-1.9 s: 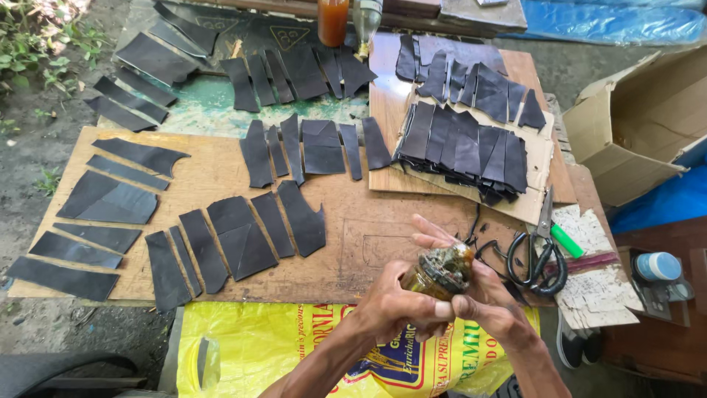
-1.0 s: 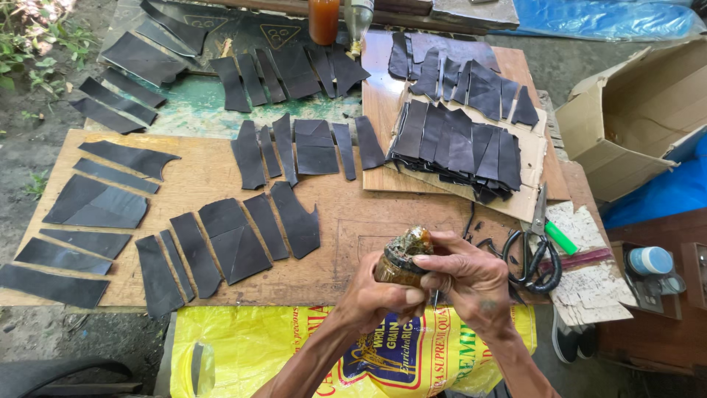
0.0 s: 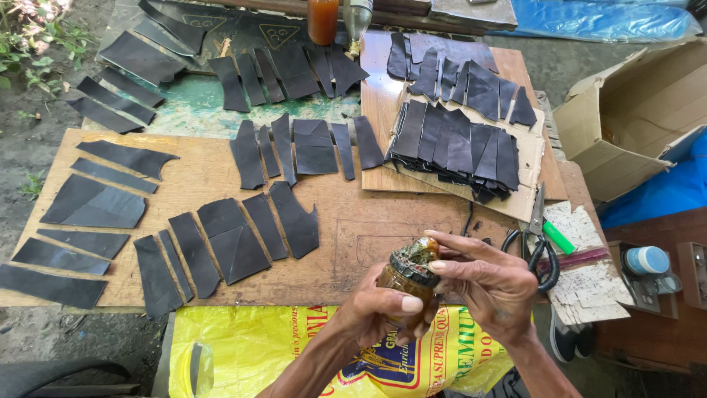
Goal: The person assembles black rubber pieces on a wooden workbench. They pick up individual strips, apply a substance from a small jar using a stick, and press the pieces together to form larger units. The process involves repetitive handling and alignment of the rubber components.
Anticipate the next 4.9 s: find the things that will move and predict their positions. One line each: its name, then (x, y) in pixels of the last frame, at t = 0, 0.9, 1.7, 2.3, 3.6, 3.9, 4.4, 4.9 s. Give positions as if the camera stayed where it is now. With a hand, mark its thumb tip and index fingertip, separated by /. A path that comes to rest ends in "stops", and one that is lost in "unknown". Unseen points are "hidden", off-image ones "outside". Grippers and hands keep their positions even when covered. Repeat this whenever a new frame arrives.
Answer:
small amber glue jar: (409, 276) (402, 266) (382, 268) (383, 230) (427, 219) stops
left hand: (411, 302)/(433, 284) (419, 301)/(426, 285) (415, 292)/(401, 250) (407, 264)/(390, 221) (405, 229)/(396, 194) (452, 320)/(426, 248) (379, 238)/(355, 190) (251, 141)/(239, 130)
right hand: (439, 276)/(437, 265) (427, 284)/(424, 258) (481, 214)/(464, 259) (505, 234)/(435, 218) (487, 252)/(487, 262) (429, 259)/(403, 240) (344, 280)/(334, 255) (339, 276)/(337, 272)

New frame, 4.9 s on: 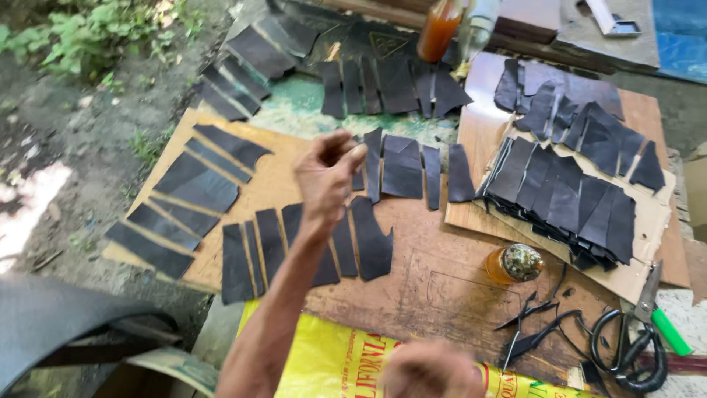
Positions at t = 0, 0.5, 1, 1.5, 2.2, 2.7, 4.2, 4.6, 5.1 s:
wide notched black rubber piece: (358, 171) (358, 171) (358, 171) (358, 171) (358, 171) (358, 171) (345, 146) (333, 132) (413, 219)
short narrow black rubber strip: (364, 153) (364, 153) (364, 153) (364, 153) (364, 153) (364, 153) (410, 185) (385, 228) (462, 234)
left hand: (362, 144)/(352, 128) (348, 155)/(357, 154) (414, 185)/(420, 180) (538, 264)/(556, 241) (362, 126)/(364, 85) (363, 142)/(360, 123) (352, 133)/(332, 125) (337, 130)/(325, 108) (419, 246)/(415, 202)
right hand: (426, 310)/(421, 302) (422, 258)/(413, 254) (462, 245)/(470, 230) (520, 263)/(591, 226) (513, 252)/(557, 221) (383, 157)/(391, 104) (411, 182)/(405, 175) (387, 224)/(379, 216) (456, 257)/(463, 226)

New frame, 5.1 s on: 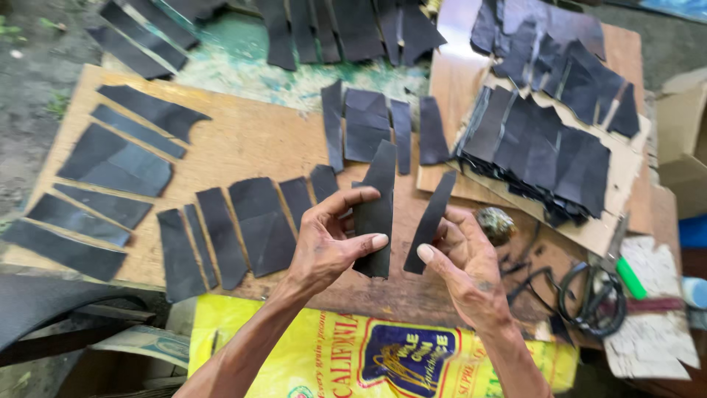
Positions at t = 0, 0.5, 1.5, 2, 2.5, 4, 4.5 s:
wide notched black rubber piece: (374, 212) (413, 233) (412, 242) (412, 244) (412, 243) (423, 234) (422, 229)
short narrow black rubber strip: (430, 222) (450, 240) (444, 244) (445, 245) (443, 247) (453, 252) (454, 247)
left hand: (383, 243)/(376, 192) (421, 282)/(420, 208) (407, 265)/(410, 216) (413, 276)/(411, 217) (415, 288)/(412, 215) (439, 302)/(437, 225) (423, 273)/(436, 221)
right hand: (424, 250)/(430, 213) (444, 276)/(453, 227) (441, 278)/(449, 231) (442, 280)/(450, 232) (441, 285)/(449, 231) (453, 298)/(455, 247) (458, 292)/(455, 248)

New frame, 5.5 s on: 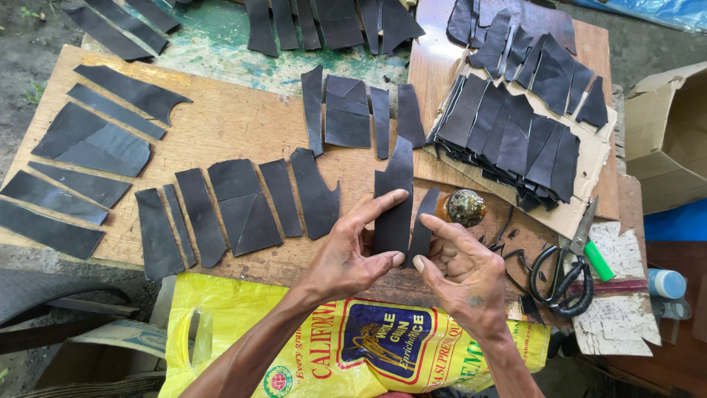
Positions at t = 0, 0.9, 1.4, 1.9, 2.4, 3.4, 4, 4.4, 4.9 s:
wide notched black rubber piece: (393, 206) (397, 213) (398, 215) (392, 229) (393, 230) (395, 241) (394, 247) stops
short narrow black rubber strip: (422, 227) (428, 224) (427, 225) (423, 238) (423, 239) (422, 251) (420, 260) (416, 261) (414, 265)
left hand: (402, 259)/(408, 191) (404, 252)/(410, 206) (406, 256)/(413, 209) (404, 248)/(405, 212) (406, 248)/(407, 212) (408, 250)/(412, 219) (405, 243)/(404, 212) stops

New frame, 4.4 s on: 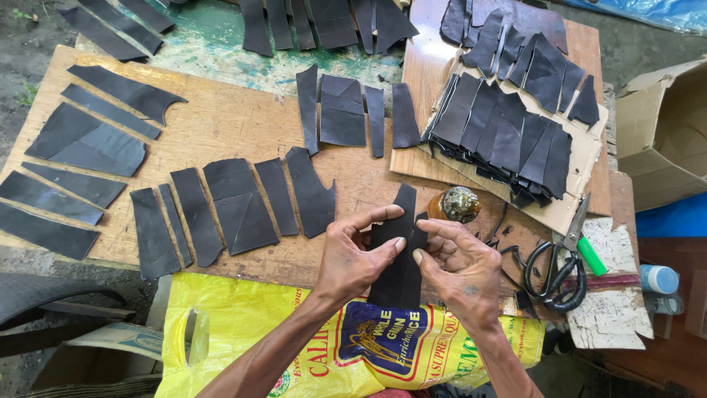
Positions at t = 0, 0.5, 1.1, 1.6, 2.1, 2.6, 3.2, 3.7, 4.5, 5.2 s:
wide notched black rubber piece: (390, 247) (390, 250) (394, 253) (398, 254) (394, 255) (389, 248) (393, 247) (389, 241) (340, 199) (295, 77)
short narrow black rubber strip: (413, 259) (412, 263) (415, 265) (420, 267) (413, 269) (408, 260) (414, 256) (408, 253) (365, 200) (312, 81)
left hand: (403, 243)/(401, 212) (402, 240)/(400, 215) (405, 241)/(400, 213) (405, 235)/(399, 212) (404, 239)/(397, 219) (401, 231)/(385, 213) (397, 233)/(387, 205) (395, 226)/(379, 202) (354, 212)/(347, 198) (303, 73)/(298, 70)
right hand: (417, 256)/(421, 221) (419, 250)/(423, 226) (423, 239)/(426, 216) (423, 236)/(432, 210) (418, 241)/(433, 210) (416, 240)/(435, 201) (423, 229)/(446, 189) (403, 241)/(425, 201) (358, 241)/(383, 198) (335, 131)/(343, 81)

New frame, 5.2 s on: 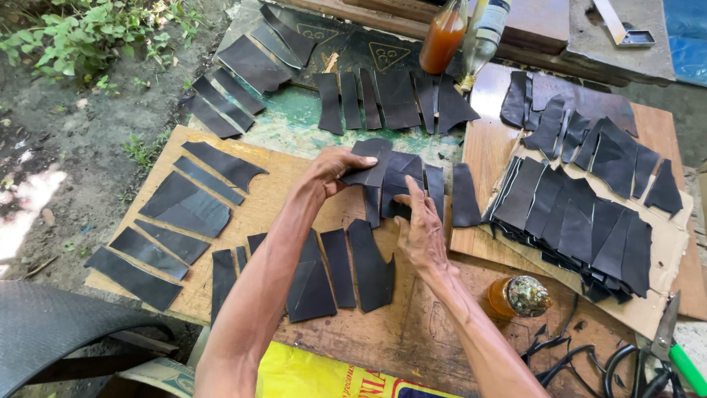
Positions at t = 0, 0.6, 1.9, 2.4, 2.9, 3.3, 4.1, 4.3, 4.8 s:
wide notched black rubber piece: (366, 163) (343, 116) (357, 272) (379, 286) (373, 297) (374, 308) (355, 266) (365, 268) (426, 302)
short narrow black rubber strip: (380, 167) (362, 114) (379, 277) (402, 294) (394, 307) (392, 321) (375, 267) (387, 273) (450, 316)
long flared black rubber strip: (372, 200) (377, 158) (408, 293) (461, 327) (456, 306) (417, 314) (406, 291) (456, 305) (477, 309)
left hand: (373, 161)/(368, 156) (352, 125)/(351, 114) (370, 280)/(368, 255) (394, 302)/(388, 262) (385, 312)/(373, 268) (384, 323)/(380, 279) (364, 273)/(353, 233) (375, 280)/(365, 234) (444, 350)/(439, 281)
right hand: (399, 215)/(411, 172) (366, 257)/(406, 187) (398, 317)/(424, 293) (464, 373)/(456, 345) (456, 339)/(453, 327) (423, 341)/(414, 330) (403, 318)/(400, 308) (450, 337)/(447, 330) (475, 345)/(470, 325)

